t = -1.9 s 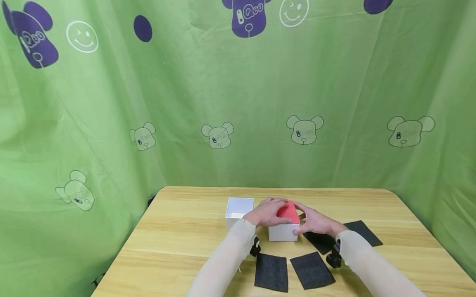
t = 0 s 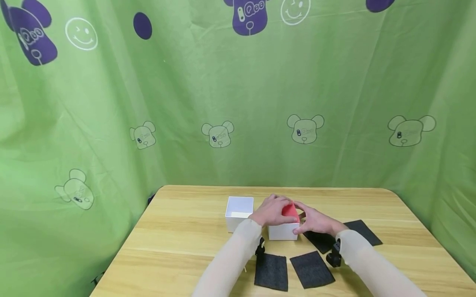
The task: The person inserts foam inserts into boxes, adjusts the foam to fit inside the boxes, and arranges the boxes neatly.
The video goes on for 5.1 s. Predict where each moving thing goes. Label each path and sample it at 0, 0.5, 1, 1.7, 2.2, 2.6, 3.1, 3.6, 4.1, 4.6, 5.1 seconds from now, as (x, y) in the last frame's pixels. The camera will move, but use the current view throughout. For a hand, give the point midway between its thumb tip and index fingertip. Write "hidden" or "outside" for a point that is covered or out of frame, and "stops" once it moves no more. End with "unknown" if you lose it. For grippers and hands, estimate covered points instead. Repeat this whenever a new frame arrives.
red foam sheet: (289, 212) (290, 213) (290, 213) (285, 214) (284, 214) (279, 214) stops
black foam sheet: (363, 233) (363, 233) (363, 233) (363, 233) (363, 233) (363, 233) (363, 233) (363, 233) (363, 233) (363, 233) (351, 232)
left hand: (306, 210) (305, 213) (304, 214) (294, 214) (290, 214) (286, 214) (283, 209) (251, 207) (247, 206) stops
right hand: (302, 214) (303, 214) (303, 214) (303, 214) (303, 214) (302, 214) (301, 213) (302, 213) (309, 215) (335, 221) (354, 229)

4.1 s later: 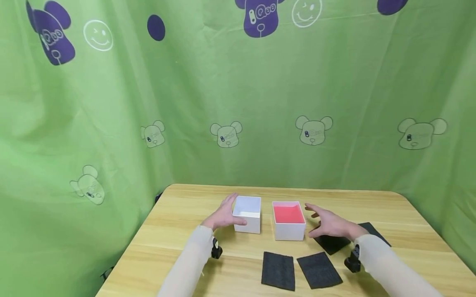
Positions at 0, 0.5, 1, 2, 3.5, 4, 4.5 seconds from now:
black foam sheet: (373, 233) (373, 233) (361, 234) (362, 236) (338, 221) (314, 215) (294, 214)
right hand: (317, 217) (343, 223) (362, 231) (372, 236) (345, 220) (324, 214) (304, 213)

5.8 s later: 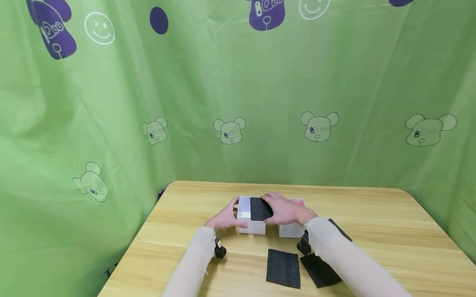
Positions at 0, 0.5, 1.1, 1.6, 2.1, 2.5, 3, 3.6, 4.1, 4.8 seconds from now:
black foam sheet: (262, 209) (257, 207) (253, 206) stops
right hand: (274, 207) (269, 206) (264, 205) (261, 206) (259, 204) (258, 204) (261, 205) (265, 207) (269, 207) (272, 209)

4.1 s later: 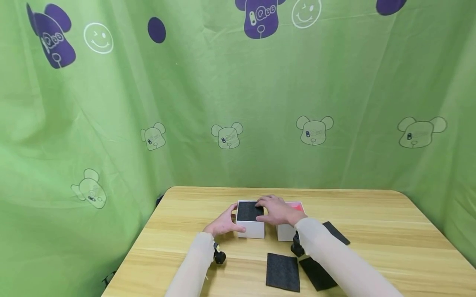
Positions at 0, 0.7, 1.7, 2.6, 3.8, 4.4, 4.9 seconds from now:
right hand: (267, 211) (270, 212) (260, 212) (257, 213) (335, 222) (335, 232) (339, 235)

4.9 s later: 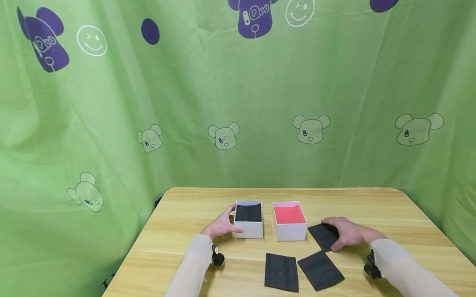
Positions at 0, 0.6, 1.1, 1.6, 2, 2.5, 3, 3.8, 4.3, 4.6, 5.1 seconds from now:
black foam sheet: (325, 236) (324, 235) (324, 233) (325, 229) (327, 223) (325, 214) (313, 209) (299, 207) (297, 207) (293, 206) (284, 205)
right hand: (336, 234) (337, 233) (336, 232) (335, 228) (336, 224) (333, 212) (321, 207) (309, 206) (306, 205) (302, 204) (293, 203)

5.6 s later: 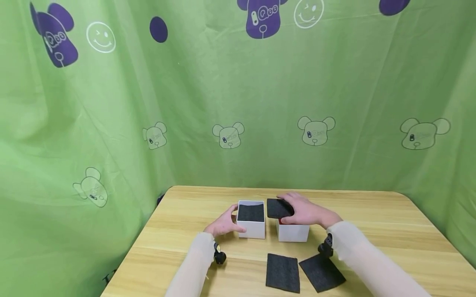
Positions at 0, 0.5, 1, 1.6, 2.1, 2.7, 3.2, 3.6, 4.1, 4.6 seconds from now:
black foam sheet: (280, 209) (275, 210) (271, 211) (269, 212) (267, 213) (267, 213) (264, 212) (262, 212) (258, 210) (251, 211)
right hand: (289, 207) (284, 208) (280, 208) (277, 210) (277, 212) (277, 211) (274, 211) (271, 209) (267, 208) (263, 209)

